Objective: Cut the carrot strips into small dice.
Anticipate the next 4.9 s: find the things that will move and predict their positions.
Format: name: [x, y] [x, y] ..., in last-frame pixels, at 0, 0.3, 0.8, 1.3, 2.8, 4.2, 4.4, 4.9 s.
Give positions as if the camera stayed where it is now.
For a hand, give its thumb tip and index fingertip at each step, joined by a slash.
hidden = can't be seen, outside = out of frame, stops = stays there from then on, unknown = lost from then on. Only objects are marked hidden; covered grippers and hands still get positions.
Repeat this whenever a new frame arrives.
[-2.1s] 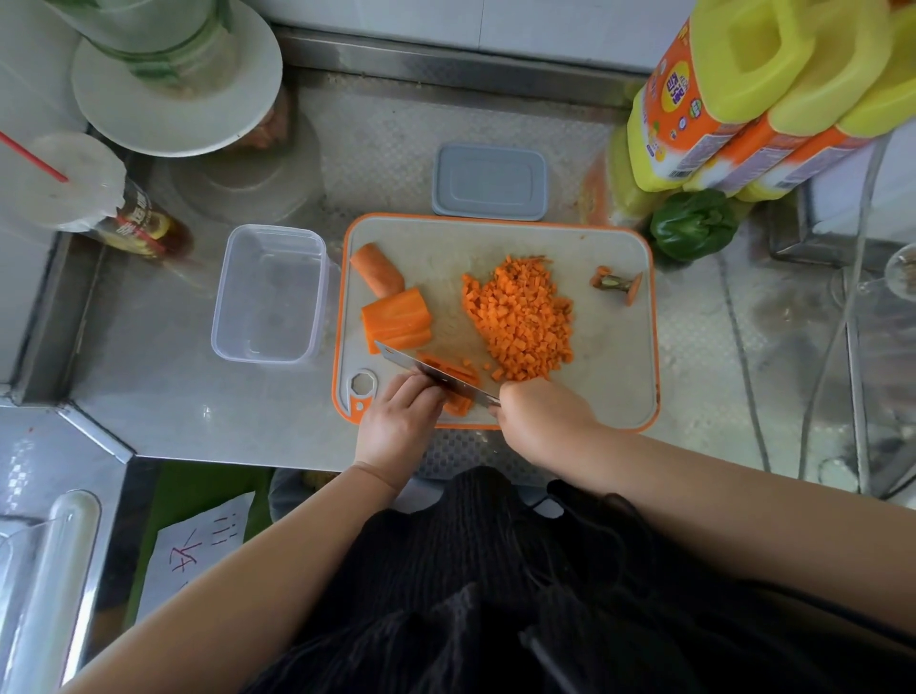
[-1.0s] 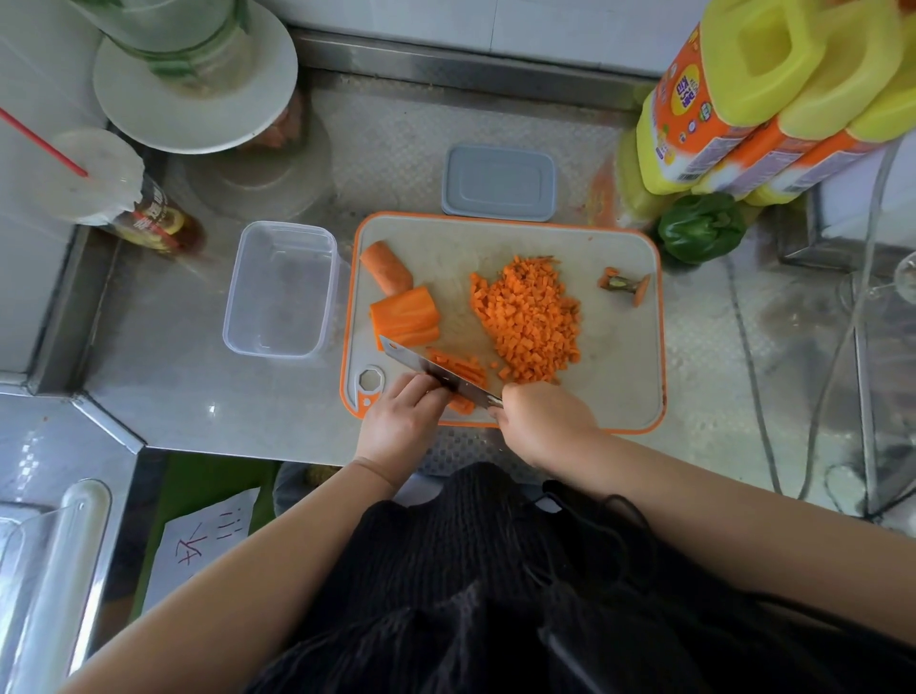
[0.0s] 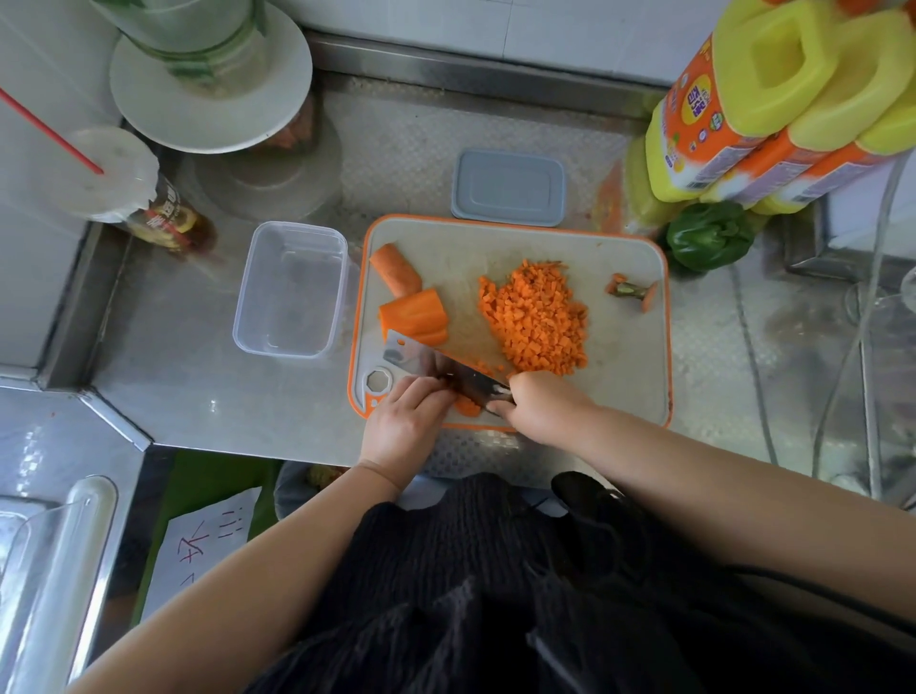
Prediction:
bunch of carrot strips: [464, 392] [462, 389] [463, 388] [464, 397] [462, 378] [461, 373] [460, 375] [473, 369]
left hand: [443, 396]/[448, 392] [446, 396]/[447, 393] [447, 403]/[444, 397] [451, 397]/[451, 393] [447, 400]/[450, 396] [436, 419]/[446, 409] [437, 414]/[446, 410] [444, 402]/[448, 399]
right hand: [488, 400]/[515, 407] [496, 402]/[525, 419] [506, 412]/[529, 429] [485, 397]/[511, 407] [506, 404]/[511, 407] [497, 412]/[515, 423] [506, 419]/[507, 425] [489, 391]/[507, 403]

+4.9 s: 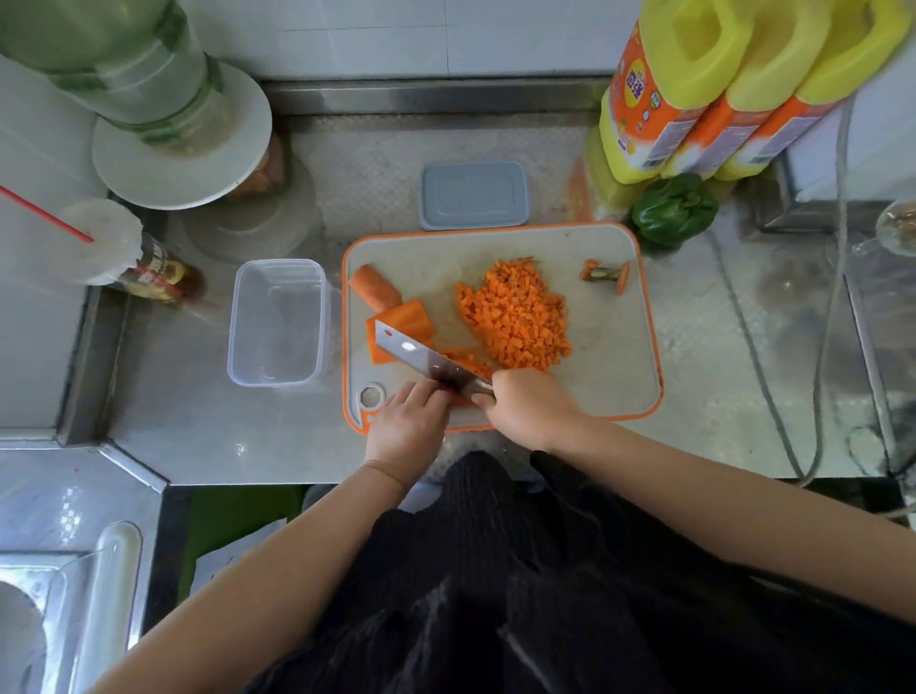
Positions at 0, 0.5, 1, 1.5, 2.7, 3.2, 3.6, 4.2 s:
steel cleaver knife: [437, 362] [464, 345] [509, 322] [508, 326] [555, 396] [559, 380] [511, 352] [494, 352]
left hand: [438, 409]/[441, 405] [444, 397]/[440, 402] [456, 408]/[450, 350] [431, 416]/[442, 363] [461, 395]/[446, 381] [470, 387]/[459, 380] [480, 371]/[467, 370] [473, 366]/[466, 368]
right hand: [475, 391]/[496, 400] [497, 379]/[532, 392] [533, 369]/[572, 389] [532, 372]/[569, 393] [603, 416]/[625, 419] [598, 399]/[619, 407] [549, 390]/[558, 403] [523, 391]/[535, 411]

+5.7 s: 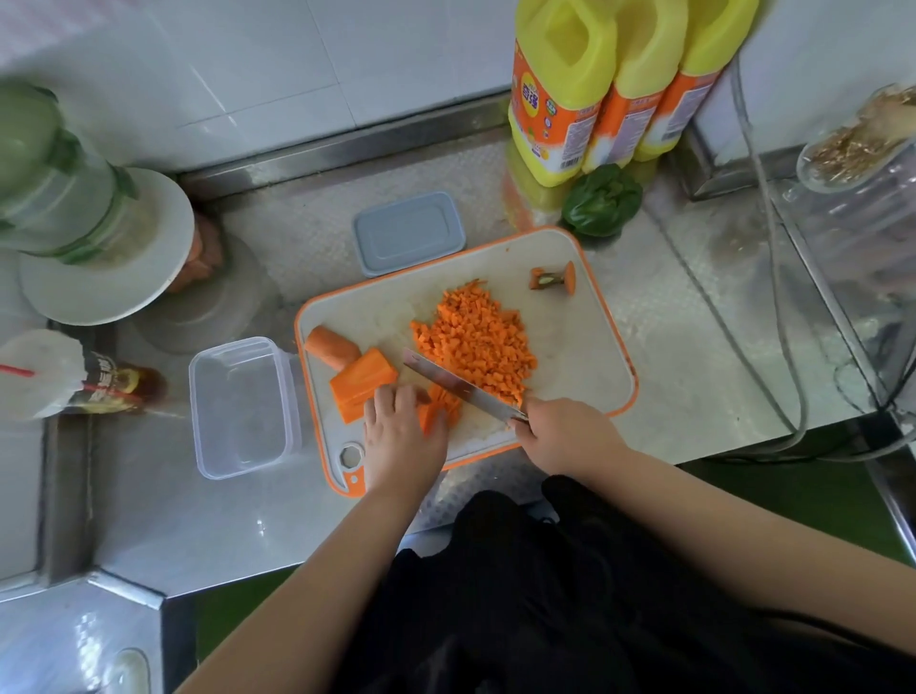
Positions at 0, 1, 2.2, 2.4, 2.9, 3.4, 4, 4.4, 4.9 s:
right hand: [511, 412]/[528, 416] [512, 429]/[516, 430] [510, 411]/[524, 419] [511, 417]/[514, 420] [498, 406]/[519, 414] [511, 424]/[515, 430] [503, 422]/[520, 432] [504, 428]/[510, 433] [501, 416]/[519, 423]

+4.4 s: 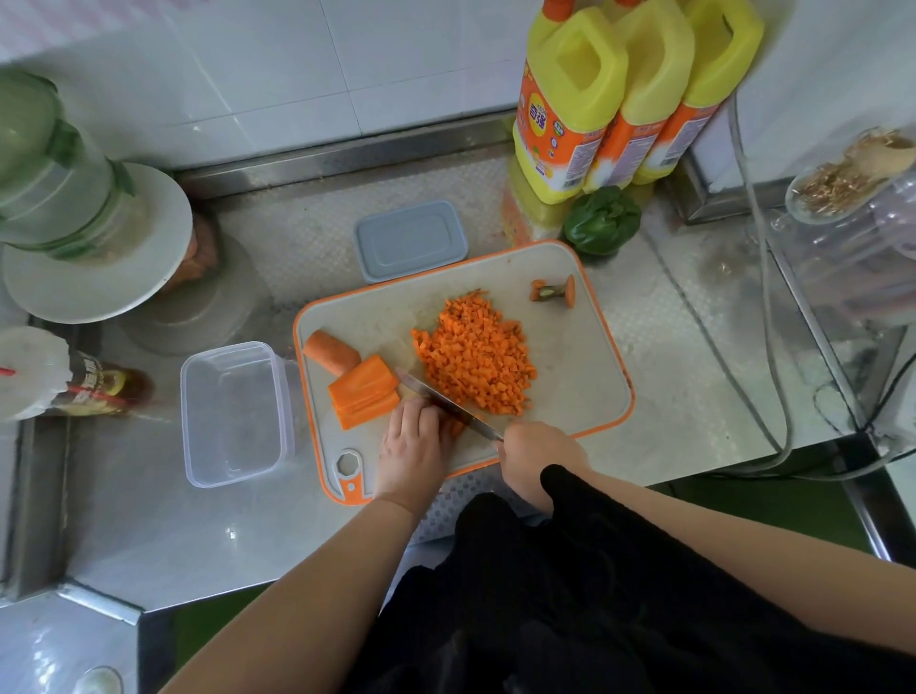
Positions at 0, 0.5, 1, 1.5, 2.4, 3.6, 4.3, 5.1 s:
steel cleaver knife: [452, 406] [461, 400] [450, 413] [454, 403] [465, 392] [452, 371] [448, 400] [449, 404]
left hand: [445, 415]/[432, 418] [437, 424]/[430, 422] [446, 425]/[435, 423] [443, 425]/[435, 424] [453, 447]/[401, 416] [462, 429]/[415, 405] [457, 414]/[448, 418] [451, 421]/[442, 422]
right hand: [503, 441]/[508, 446] [502, 430]/[519, 436] [507, 453]/[508, 453] [492, 433]/[506, 436] [505, 413]/[521, 425] [499, 403]/[508, 411] [509, 436]/[505, 441] [505, 440]/[499, 436]

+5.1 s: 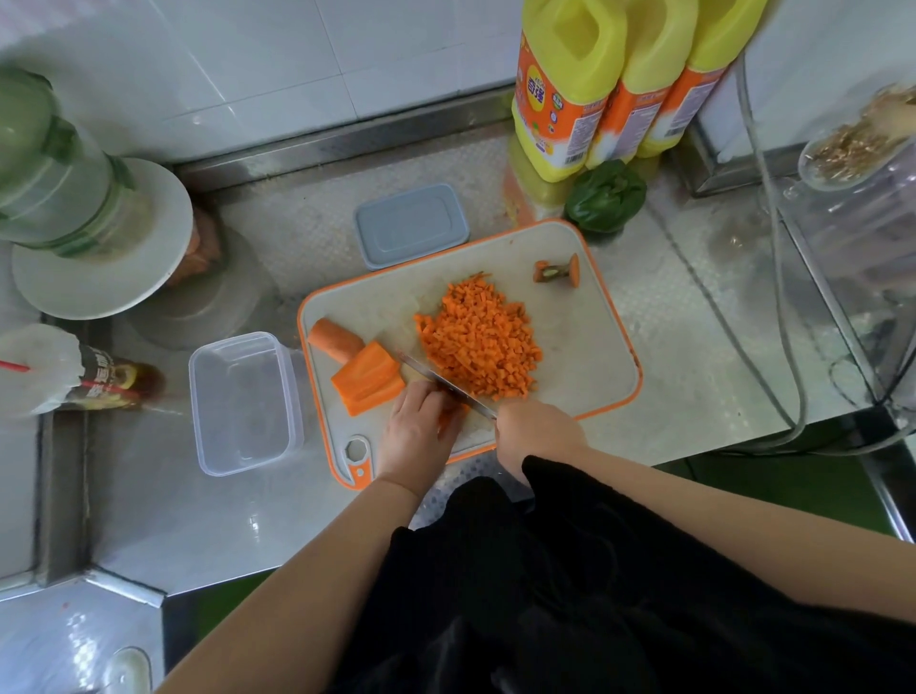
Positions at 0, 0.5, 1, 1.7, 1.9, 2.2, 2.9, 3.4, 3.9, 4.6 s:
steel cleaver knife: [454, 388] [458, 364] [445, 387] [447, 388] [446, 387] [440, 380] [437, 380] [431, 364] [431, 375] [430, 362]
left hand: [456, 405]/[448, 406] [455, 408]/[451, 409] [457, 408]/[451, 409] [451, 416]/[445, 416] [452, 413]/[447, 413] [453, 412]/[449, 414] [446, 417]/[446, 416] [447, 414]/[446, 416] [442, 420]/[442, 420] [438, 425]/[441, 423]
right hand: [511, 422]/[505, 419] [490, 399]/[508, 409] [503, 427]/[497, 425] [490, 425]/[500, 432] [493, 429]/[497, 434] [482, 416]/[489, 425] [480, 423]/[485, 435] [459, 406]/[473, 422] [462, 415]/[479, 426] [454, 404]/[467, 417]

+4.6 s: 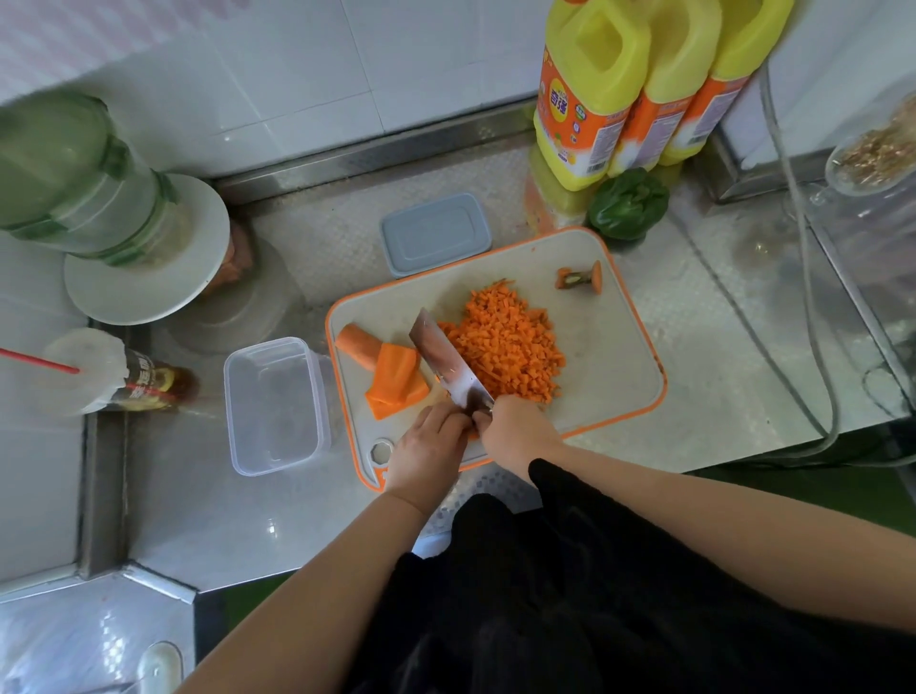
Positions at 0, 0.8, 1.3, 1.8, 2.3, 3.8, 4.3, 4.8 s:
steel cleaver knife: [454, 366] [457, 380] [465, 358] [454, 384] [465, 357] [501, 379] [497, 409] [494, 429]
left hand: [461, 429]/[464, 427] [460, 427]/[461, 430] [462, 429]/[463, 430] [453, 429]/[452, 432] [451, 439]/[450, 433] [431, 419]/[434, 417] [436, 428]/[441, 425] [430, 441]/[440, 454]
right hand: [478, 408]/[491, 421] [482, 420]/[493, 430] [483, 403]/[496, 417] [478, 428]/[489, 437] [486, 402]/[497, 414] [541, 399]/[565, 405] [542, 417]/[571, 422] [545, 427]/[570, 434]

